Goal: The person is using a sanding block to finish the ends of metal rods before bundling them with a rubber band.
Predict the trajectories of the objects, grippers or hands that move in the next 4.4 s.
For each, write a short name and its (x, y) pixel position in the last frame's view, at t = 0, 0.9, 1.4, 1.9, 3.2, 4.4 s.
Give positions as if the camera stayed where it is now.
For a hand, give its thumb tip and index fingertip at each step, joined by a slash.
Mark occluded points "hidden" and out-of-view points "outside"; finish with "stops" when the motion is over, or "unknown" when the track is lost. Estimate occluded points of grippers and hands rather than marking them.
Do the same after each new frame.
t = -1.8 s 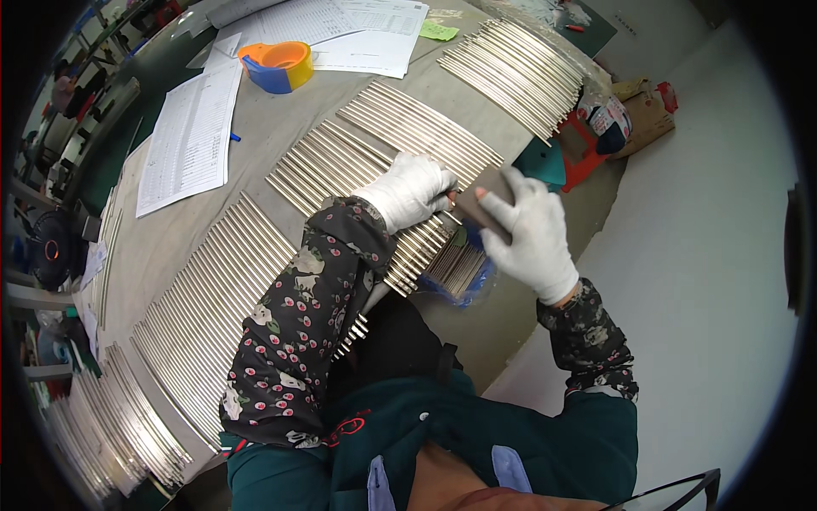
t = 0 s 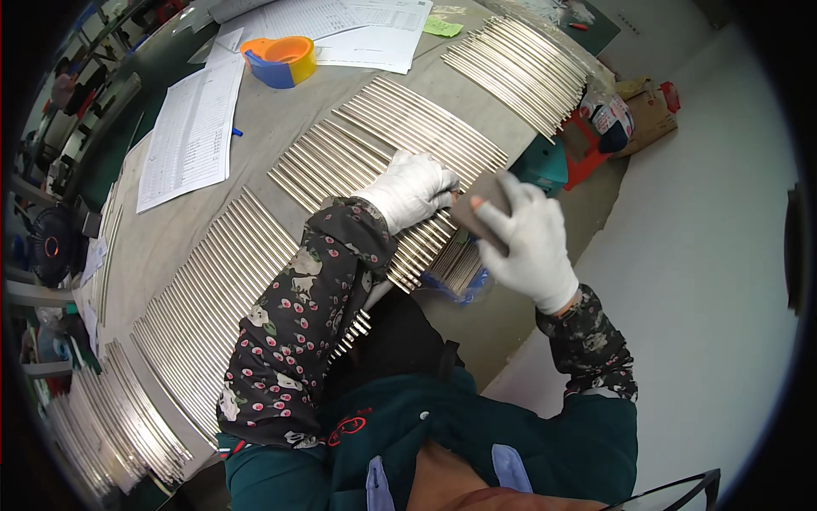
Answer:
brown sanding block: (483, 208) (506, 192) (515, 185) (515, 200) (527, 189) (515, 198)
left hand: (448, 205)/(446, 199) (447, 204)/(446, 197) (452, 197)/(451, 188) (440, 219)/(437, 207) (452, 212)/(445, 203) (443, 215)/(441, 208)
right hand: (490, 242)/(481, 205) (505, 228)/(499, 188) (520, 214)/(518, 175) (515, 231)/(513, 191) (524, 216)/(525, 178) (509, 231)/(507, 192)

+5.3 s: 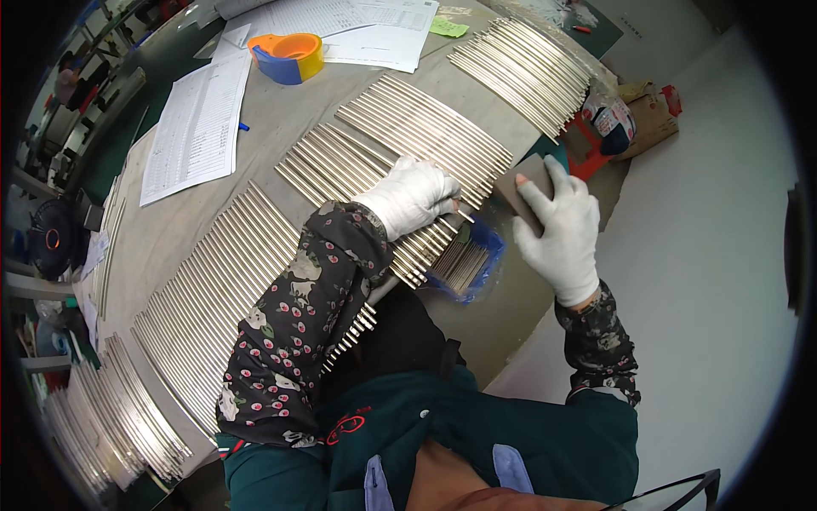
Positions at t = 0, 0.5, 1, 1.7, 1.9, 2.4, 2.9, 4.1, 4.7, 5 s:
brown sanding block: (525, 190) (526, 186) (499, 206) (519, 207) (520, 207) (501, 200) (515, 191) (503, 217) (509, 202) (490, 215)
left hand: (452, 209)/(447, 206) (450, 211)/(447, 203) (454, 210)/(446, 208) (424, 226)/(429, 208) (433, 222)/(432, 209) (441, 216)/(438, 209) (443, 210)/(437, 207) (439, 218)/(436, 213) stops
right hand: (515, 224)/(514, 186) (518, 217)/(519, 180) (504, 237)/(501, 198) (520, 238)/(520, 199) (519, 239)/(519, 199) (502, 233)/(498, 197) (510, 224)/(508, 186) (503, 252)/(503, 209) (503, 235)/(500, 196) (493, 246)/(487, 208)

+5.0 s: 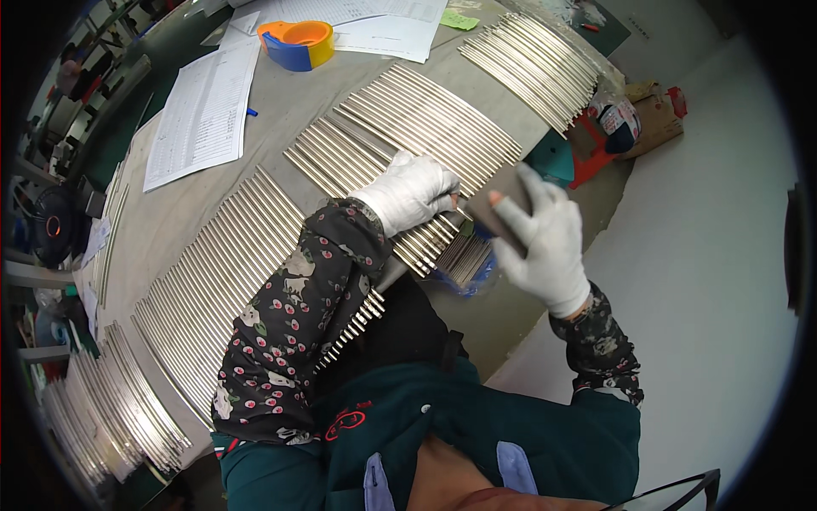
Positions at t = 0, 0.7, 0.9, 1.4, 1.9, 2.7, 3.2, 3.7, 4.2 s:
brown sanding block: (499, 204) (520, 192) (514, 198) (512, 193) (475, 226) (514, 200) (530, 205) (469, 245) (500, 208)
silver metal rod: hidden hidden hidden hidden hidden hidden (368, 158) (381, 160) (384, 158)
left hand: (446, 204)/(442, 200) (447, 211)/(442, 204) (449, 207)/(444, 202) (449, 204)/(442, 201) (454, 204)/(446, 199) (450, 204)/(446, 196) (427, 219)/(426, 202) (447, 207)/(443, 203) (452, 206)/(444, 205)
right hand: (502, 236)/(496, 198) (521, 225)/(518, 185) (513, 232)/(509, 192) (505, 234)/(502, 196) (493, 247)/(484, 208) (517, 231)/(516, 192) (529, 236)/(531, 195) (488, 264)/(481, 221) (505, 239)/(502, 201)

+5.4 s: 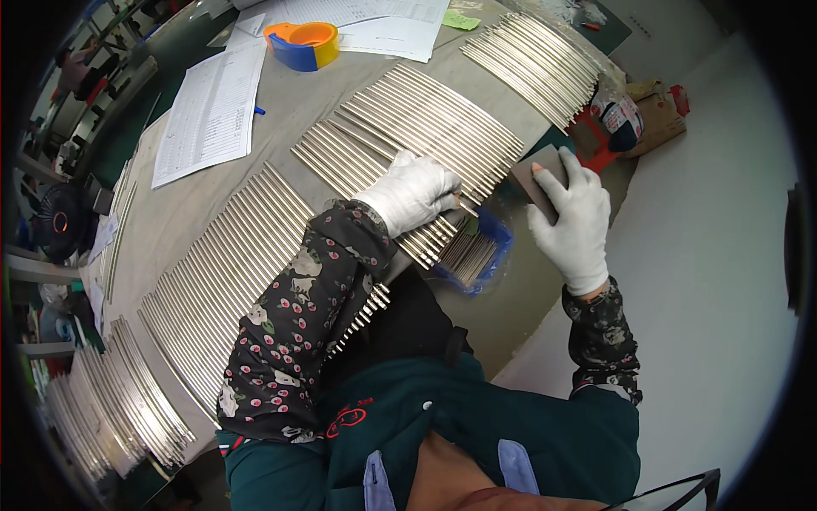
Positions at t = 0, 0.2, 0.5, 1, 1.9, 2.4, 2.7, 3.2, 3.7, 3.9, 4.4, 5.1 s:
brown sanding block: (539, 180) (528, 187) (526, 198) (512, 189) (528, 183) (474, 219) (490, 204) (525, 185) (524, 199) (517, 201) (464, 234) (520, 196)
silver metal rod: hidden hidden (371, 161) (379, 161) (383, 161) (382, 162) (382, 161) (382, 162) (387, 154) hidden hidden hidden
left hand: (451, 207)/(446, 199) (451, 193)/(451, 182) (426, 221)/(423, 204) (438, 210)/(437, 202) (445, 198)/(436, 201) (449, 204)/(440, 200) (447, 200)/(439, 199) (447, 199)/(441, 193) (417, 225)/(420, 206) (430, 212)/(427, 204) (435, 211)/(428, 205) (440, 205)/(430, 200)
right hand: (535, 209)/(536, 169) (529, 218)/(530, 178) (527, 229)/(529, 190) (501, 231)/(499, 191) (517, 221)/(517, 181) (496, 245)/(486, 205) (495, 238)/(491, 200) (529, 215)/(530, 173) (526, 230)/(526, 189) (518, 235)/(519, 195) (481, 257)/(471, 221) (518, 225)/(517, 185)

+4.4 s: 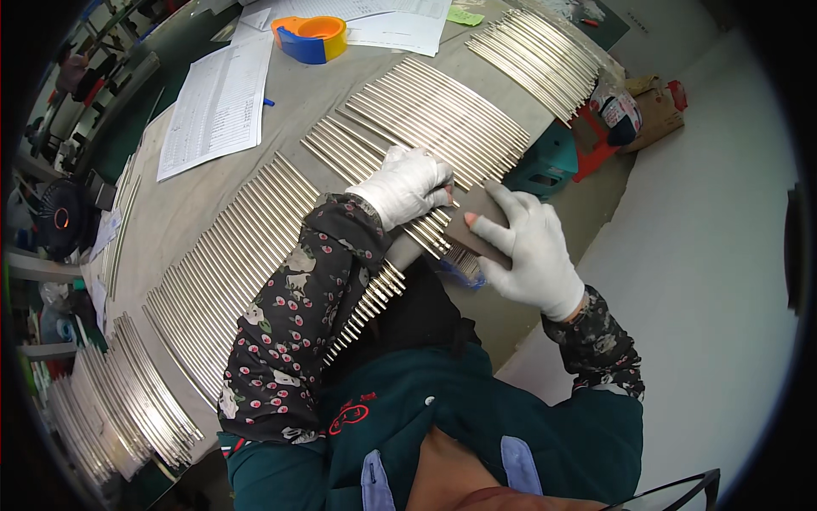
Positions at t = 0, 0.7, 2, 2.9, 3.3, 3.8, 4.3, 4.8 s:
brown sanding block: (477, 224) (531, 187) (511, 194) (531, 196) (528, 201) (518, 191) (526, 184) (508, 195)
left hand: (446, 202)/(439, 196) (452, 197)/(441, 192) (439, 208)/(442, 200) (435, 197)/(439, 186) (437, 218)/(434, 207) (448, 206)/(435, 204) (447, 202)/(433, 199) (442, 209)/(439, 202)
right hand: (494, 247)/(485, 211) (528, 215)/(527, 176) (505, 234)/(499, 195) (531, 225)/(532, 187) (528, 230)/(530, 191) (512, 230)/(508, 191) (520, 213)/(520, 176) (506, 229)/(503, 189)

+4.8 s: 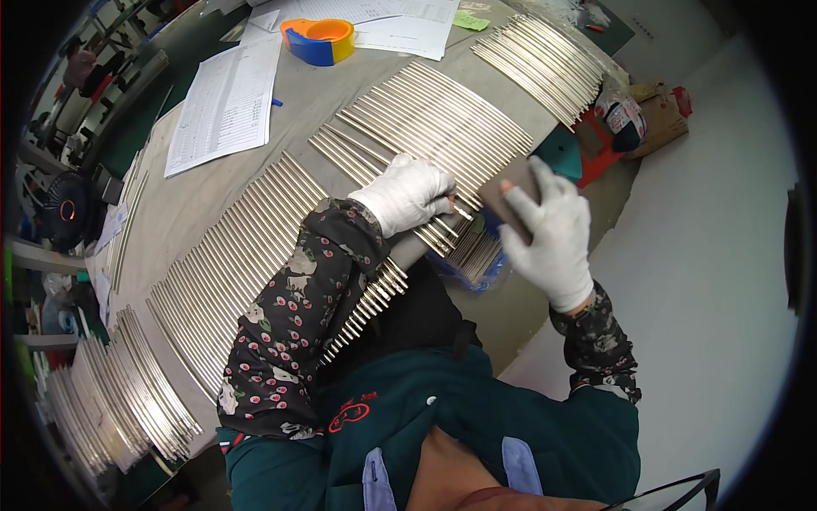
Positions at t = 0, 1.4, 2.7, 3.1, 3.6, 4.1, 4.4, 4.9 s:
brown sanding block: (509, 195) (526, 182) (527, 195) (524, 201) (470, 235) (469, 237) (511, 199) (519, 206)
silver metal rod: (378, 174) (379, 165) (371, 155) (386, 163) hidden hidden hidden hidden
silver metal rod: (371, 179) (371, 179) (371, 179) (375, 177) (377, 176) (377, 174) (378, 174) (381, 164)
left hand: (444, 209)/(441, 202) (442, 209)/(434, 204) (431, 196)/(437, 180) (426, 231)/(428, 215) (438, 225)/(436, 215) (439, 222)/(437, 214) (440, 223)/(440, 212) (422, 235)/(424, 216)
right hand: (507, 229)/(504, 189) (512, 223)/(510, 184) (527, 227)/(529, 187) (524, 233)/(527, 194) (488, 263)/(478, 224) (490, 256)/(481, 219) (517, 229)/(514, 190) (522, 238)/(522, 198)

